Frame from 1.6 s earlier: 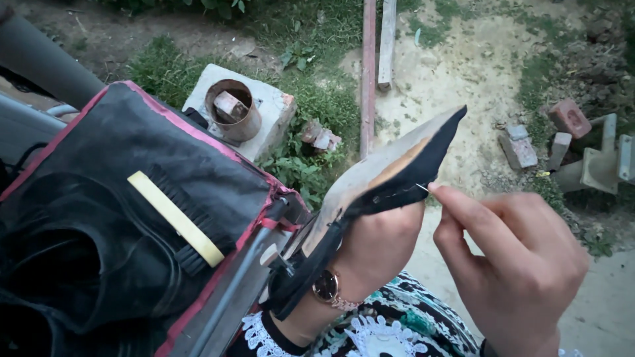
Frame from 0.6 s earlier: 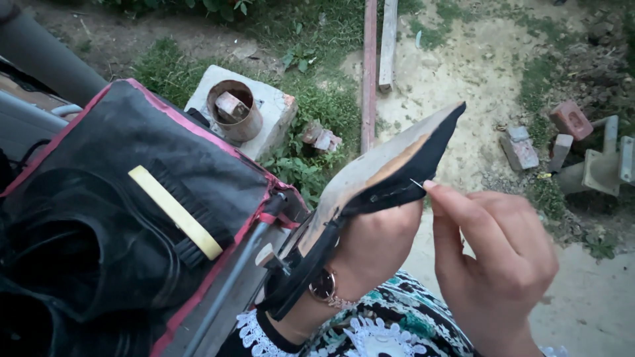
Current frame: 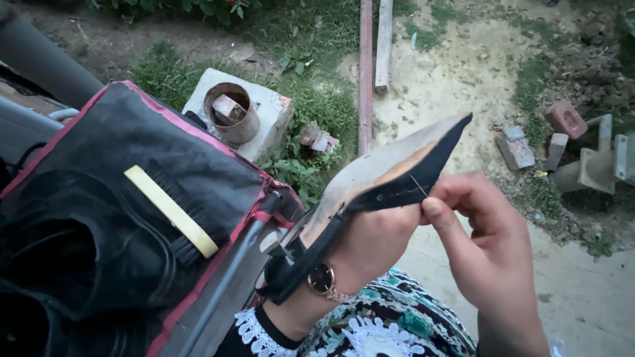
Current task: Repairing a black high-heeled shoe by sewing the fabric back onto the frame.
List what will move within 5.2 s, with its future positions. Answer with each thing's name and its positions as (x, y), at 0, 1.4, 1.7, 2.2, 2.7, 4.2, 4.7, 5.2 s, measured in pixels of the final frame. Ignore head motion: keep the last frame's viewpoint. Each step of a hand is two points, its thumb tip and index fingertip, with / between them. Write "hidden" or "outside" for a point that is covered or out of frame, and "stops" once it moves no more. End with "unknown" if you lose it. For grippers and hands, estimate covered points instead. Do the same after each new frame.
black high-heeled slingback shoe: (353, 196) (333, 197) (336, 198) (332, 182) (334, 176) (334, 183) (336, 185) (339, 186)
sewing needle with thread: (420, 187) (394, 183) (392, 181) (390, 179) (394, 168) hidden hidden hidden
left hand: (418, 205)/(409, 201) (397, 187)/(409, 171) (395, 189)/(405, 179) (367, 191)/(375, 179) (367, 192)/(369, 195) (369, 192)/(373, 194) (378, 198)/(384, 193) (383, 197)/(389, 191)
right hand: (430, 203)/(435, 200) (397, 197)/(394, 184) (394, 202)/(395, 193) (395, 191)/(415, 192) (396, 186)/(401, 159) (391, 185)/(391, 177) (396, 186)/(396, 178) (398, 187)/(398, 179)

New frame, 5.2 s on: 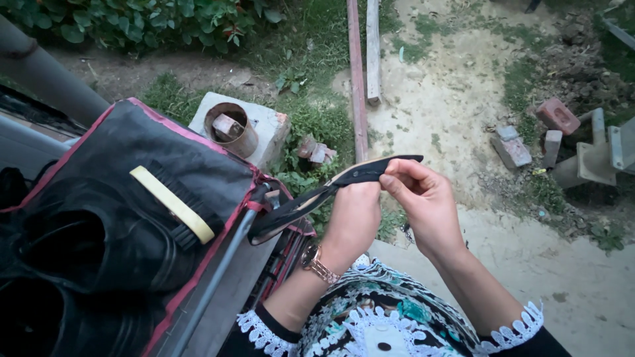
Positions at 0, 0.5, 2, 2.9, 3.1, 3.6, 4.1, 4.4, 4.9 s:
black high-heeled slingback shoe: (331, 184) (331, 187) (334, 187) (347, 168) (353, 158) (363, 157) (359, 141) (360, 153) (366, 160)
left hand: (374, 192)/(380, 186) (374, 193)/(380, 190) (369, 192)/(372, 188) (379, 173)/(385, 167) (385, 163)/(396, 153) (400, 164)/(404, 163) (391, 144)/(391, 150) (398, 162)/(402, 160) (423, 174)/(424, 179)
right hand: (386, 180)/(385, 172) (383, 180)/(383, 168) (379, 187)/(372, 164) (401, 147)/(391, 158) (404, 142)/(396, 153) (423, 145)/(413, 153) (455, 126)/(449, 132) (430, 148)/(436, 132) (443, 148)/(454, 136)

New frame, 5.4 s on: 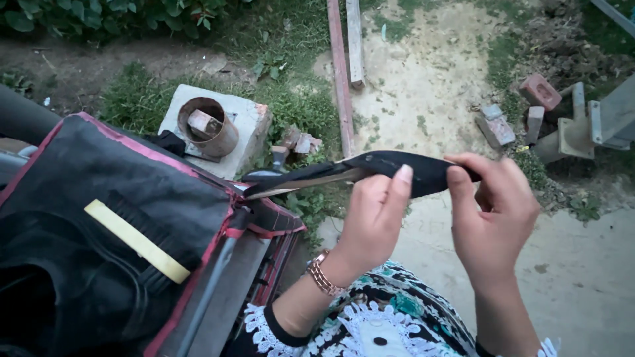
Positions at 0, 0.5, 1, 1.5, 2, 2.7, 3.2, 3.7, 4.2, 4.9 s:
black high-heeled slingback shoe: (352, 167) (366, 182) (366, 188) (370, 191) (379, 190) (390, 180) (407, 159) (407, 158) (436, 167) (449, 167)
left hand: (401, 169)/(394, 206) (430, 219)/(429, 214) (426, 229)/(405, 242) (435, 252)/(416, 257) (443, 241)/(421, 256) (454, 230)/(432, 243) (443, 178)/(418, 207) (389, 154)/(397, 186) (421, 239)/(402, 237) (420, 273)/(395, 262)
right hand: (448, 166)/(455, 157) (524, 184)/(507, 175) (484, 215)/(484, 205) (482, 216)/(482, 213) (503, 233)/(487, 217) (495, 207)/(503, 202) (499, 183)/(512, 179) (470, 171)/(469, 155) (492, 193)/(495, 194) (497, 221)/(478, 216)

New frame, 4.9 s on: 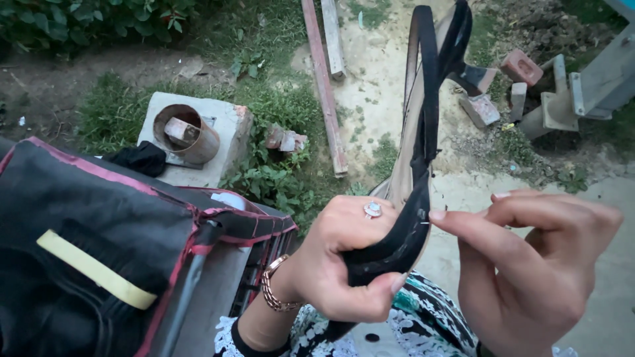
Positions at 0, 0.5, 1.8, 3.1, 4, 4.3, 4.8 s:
left hand: (392, 285)/(368, 273) (396, 286)/(368, 271) (393, 285)/(372, 270) (391, 286)/(376, 273) (393, 290)/(381, 276) (388, 287)/(377, 273) (395, 276)/(378, 262)
right hand: (471, 222)/(450, 220) (483, 231)/(450, 222) (458, 210)/(447, 211) (451, 220)/(445, 226) (441, 226)/(448, 223) (437, 228)/(440, 226) (427, 232)/(433, 227)

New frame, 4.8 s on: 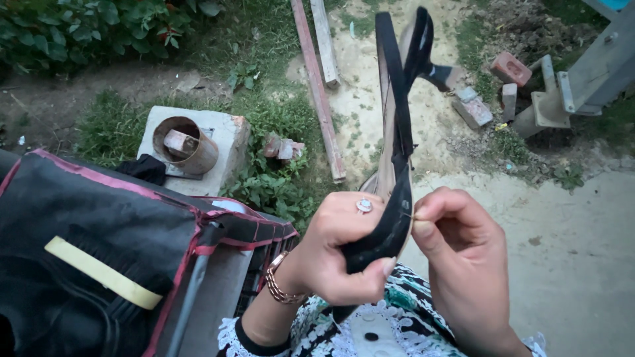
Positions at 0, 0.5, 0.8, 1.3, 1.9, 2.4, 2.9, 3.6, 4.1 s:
black high-heeled slingback shoe: (397, 167) (380, 160) (375, 162) (360, 151) (368, 157) (381, 170) (381, 170) (376, 174) (358, 166)
sewing needle with thread: (408, 215) (392, 199) (385, 201) hidden hidden hidden hidden hidden hidden
left hand: (385, 266)/(369, 253) (386, 254)/(357, 239) (382, 252)/(357, 239) (378, 236)/(356, 227) (367, 220)/(367, 212) (370, 226)/(363, 227) (368, 233)/(357, 235) (362, 229)/(351, 226) (342, 219)/(332, 222)
right hand: (416, 223)/(421, 219) (413, 208)/(416, 194) (407, 208)/(412, 194) (391, 203)/(374, 179) (386, 184)/(376, 182) (402, 186)/(394, 188) (397, 195)/(390, 196) (386, 200)/(378, 206) (481, 168)/(475, 175)

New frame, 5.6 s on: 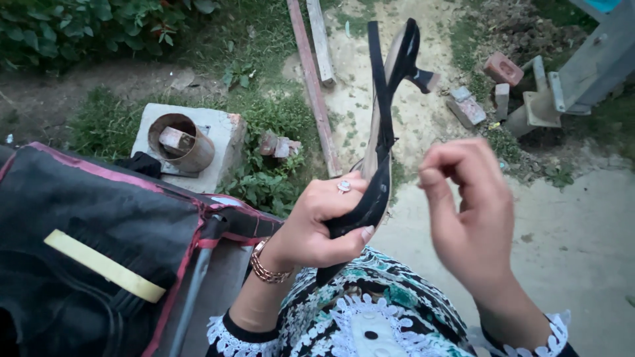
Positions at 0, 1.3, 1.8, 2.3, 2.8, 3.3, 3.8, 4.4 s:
black high-heeled slingback shoe: (380, 159) (435, 158) (452, 155) (446, 157) (466, 160) (458, 163) (466, 162) (483, 146)
left hand: (366, 232)/(356, 227) (389, 205)/(380, 203) (391, 196)/(382, 177) (374, 209)/(378, 200) (395, 207)/(385, 200) (397, 216)/(383, 210) (404, 212)/(389, 210) (442, 166)/(438, 191)
right hand: (425, 168)/(429, 167) (449, 183)/(411, 167) (462, 175)/(435, 167) (440, 182)/(435, 162) (474, 182)/(445, 168) (458, 186)/(447, 175) (467, 185)/(452, 176) (507, 155)/(465, 155)

